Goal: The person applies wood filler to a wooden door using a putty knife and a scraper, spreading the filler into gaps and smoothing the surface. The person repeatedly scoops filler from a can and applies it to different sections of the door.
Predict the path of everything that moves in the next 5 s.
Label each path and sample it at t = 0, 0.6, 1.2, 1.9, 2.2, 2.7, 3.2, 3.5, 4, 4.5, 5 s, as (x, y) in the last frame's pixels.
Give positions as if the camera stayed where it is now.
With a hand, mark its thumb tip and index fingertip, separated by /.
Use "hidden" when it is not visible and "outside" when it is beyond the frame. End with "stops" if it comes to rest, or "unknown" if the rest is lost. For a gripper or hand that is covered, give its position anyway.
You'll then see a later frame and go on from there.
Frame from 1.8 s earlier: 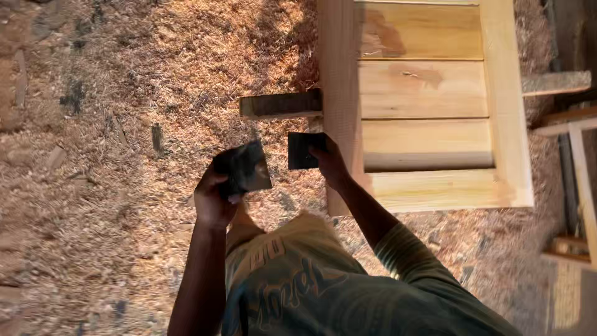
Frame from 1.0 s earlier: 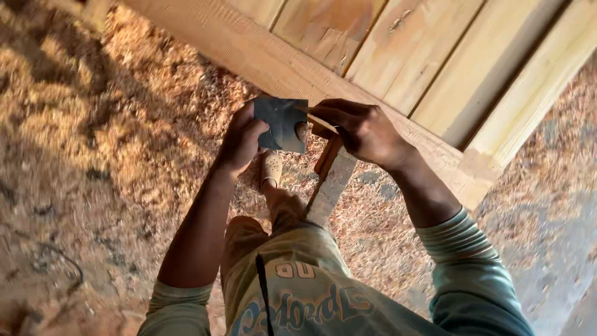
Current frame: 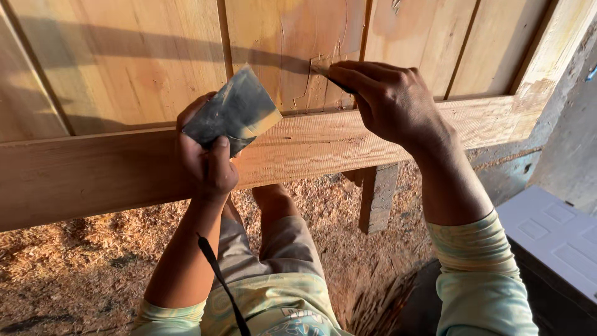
wide dark metal scraper blade: (233, 114) (224, 115) (222, 114) (220, 114) (221, 113) (219, 112) (229, 116) (311, 128) (241, 111) (222, 135) (228, 137)
narrow dark putty blade: (333, 77) (330, 88) (326, 108) (327, 121) (327, 126) (324, 116) (372, 112) (375, 138) (371, 88) (319, 67) (311, 109)
left hand: (220, 137)/(204, 98) (213, 143)/(191, 103) (209, 145)/(188, 105) (209, 146)/(188, 104) (210, 143)/(188, 102) (208, 144)/(187, 103) (221, 144)/(204, 103) (295, 149)/(293, 108) (220, 139)/(213, 85) (202, 163)/(198, 120) (209, 163)/(205, 120)
right hand: (350, 82)/(329, 69) (325, 96)/(315, 78) (309, 130)/(309, 101) (315, 147)/(312, 115) (319, 149)/(314, 121) (332, 124)/(323, 112) (375, 103)/(357, 88) (389, 157)/(396, 134) (387, 105)/(377, 86) (316, 74)/(309, 59) (303, 130)/(296, 106)

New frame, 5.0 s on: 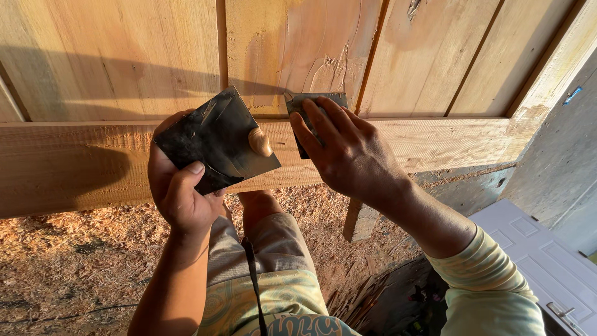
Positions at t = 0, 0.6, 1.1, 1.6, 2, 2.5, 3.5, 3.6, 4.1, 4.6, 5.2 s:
wide dark metal scraper blade: (217, 139) (220, 137) (214, 135) (239, 125) (302, 117) (263, 109) (231, 117) (231, 117) (227, 117) (222, 118) (236, 119)
narrow dark putty blade: (312, 117) (308, 122) (361, 101) (336, 114) (403, 141) (362, 126) (316, 114) (316, 113) (323, 118) (301, 114) (353, 110)
left hand: (194, 168)/(192, 117) (196, 163)/(197, 117) (191, 160)/(191, 113) (215, 150)/(217, 105) (281, 147)/(277, 96) (238, 141)/(238, 84) (207, 147)/(203, 92) (207, 145)/(203, 91) (204, 147)/(199, 91) (199, 147)/(194, 91) (213, 147)/(212, 96)
right hand: (301, 139)/(296, 112) (322, 133)/(304, 120) (364, 103)/(348, 94) (352, 117)/(337, 107) (429, 163)/(446, 135) (377, 145)/(364, 128) (330, 112)/(320, 108) (328, 112)/(319, 107) (329, 118)/(320, 113) (308, 116)/(300, 108) (368, 112)/(356, 104)

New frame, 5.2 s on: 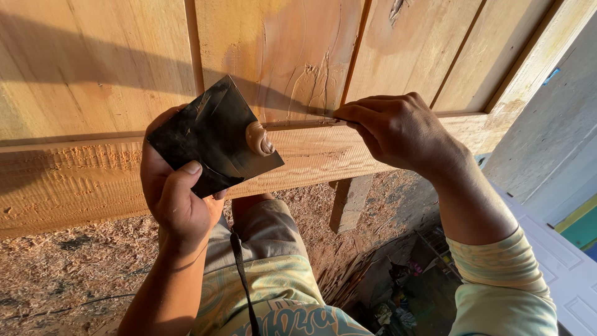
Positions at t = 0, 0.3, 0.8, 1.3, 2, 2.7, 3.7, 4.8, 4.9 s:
wide dark metal scraper blade: (215, 136) (224, 135) (221, 134) (274, 139) (337, 157) (315, 39) (289, 80) (274, 85) (273, 82)
narrow dark putty blade: (336, 118) (338, 130) (345, 135) (347, 175) (425, 160) outside outside outside outside
left hand: (193, 167)/(189, 112) (200, 165)/(201, 115) (198, 164)/(192, 109) (254, 164)/(249, 115) (313, 165)/(336, 129) (290, 53)/(299, 8) (262, 92)/(275, 56) (249, 98)/(260, 62) (249, 98)/(258, 61)
right hand: (351, 119)/(339, 111) (352, 133)/(332, 122) (355, 136)/(345, 130) (362, 185)/(360, 167) (439, 168)/(437, 161) outside outside outside outside

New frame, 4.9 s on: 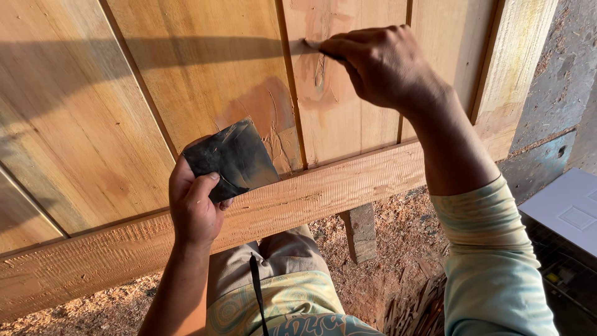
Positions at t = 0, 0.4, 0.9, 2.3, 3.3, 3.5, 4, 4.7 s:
wide dark metal scraper blade: (231, 159) (240, 166) (263, 178) (383, 278) (453, 267) (500, 278) (572, 259) (545, 45)
narrow dark putty blade: (325, 50) (321, 124) (365, 214) outside outside outside outside outside
left hand: (213, 176)/(217, 148) (220, 182)/(225, 151) (245, 196)/(244, 160) (356, 294)/(363, 266) (433, 268)/(452, 244) (475, 276)/(491, 257) (556, 258)/(574, 245) (523, 56)/(523, 40)
right hand: (338, 50)/(322, 48) (329, 119)/(311, 118) (377, 217)/(365, 207) outside outside outside outside outside

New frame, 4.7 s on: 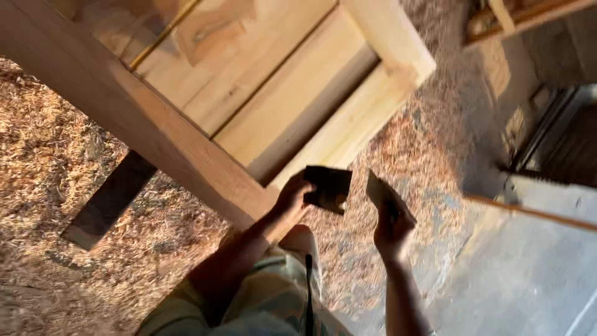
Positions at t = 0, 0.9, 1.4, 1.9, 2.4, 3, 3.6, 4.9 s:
wide dark metal scraper blade: (327, 189) (373, 84) (295, 137) (237, 192) (234, 204) (240, 194) (239, 192) (239, 207)
narrow dark putty blade: (382, 195) (392, 40) (324, 115) (279, 164) (277, 179) (286, 177) (292, 158) (263, 161)
left hand: (314, 183)/(321, 175) (365, 101)/(355, 83) (295, 153)/(283, 140) (238, 207)/(225, 195) (233, 219)/(222, 203) (238, 209)/(228, 195) (238, 208)/(227, 193) (242, 225)/(226, 212)
right hand: (386, 201)/(389, 186) (398, 35)/(383, 30) (333, 109)/(319, 117) (287, 156)/(272, 163) (282, 173)/(270, 181) (290, 172)/(273, 176) (300, 162)/(282, 165) (277, 171)/(266, 171)

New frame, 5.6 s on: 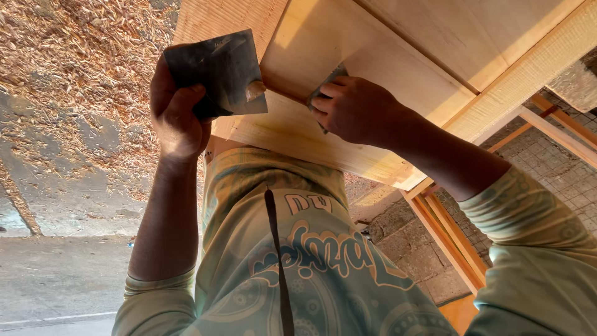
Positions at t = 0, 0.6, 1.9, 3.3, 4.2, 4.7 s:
wide dark metal scraper blade: (216, 74) (235, 64) (241, 45) (318, 62) (280, 60) (292, 80)
narrow dark putty blade: (326, 91) (307, 111) (320, 103) (332, 134) (339, 104) (346, 125)
left hand: (193, 95)/(195, 53) (209, 79)/(218, 39) (213, 55)/(227, 27) (301, 54)/(316, 32) (257, 59)/(273, 51) (272, 77)/(289, 64)
right hand: (329, 127)/(322, 110) (320, 123)/(306, 102) (314, 117)/(308, 90) (342, 135)/(333, 123) (350, 113)/(340, 100) (353, 124)/(341, 115)

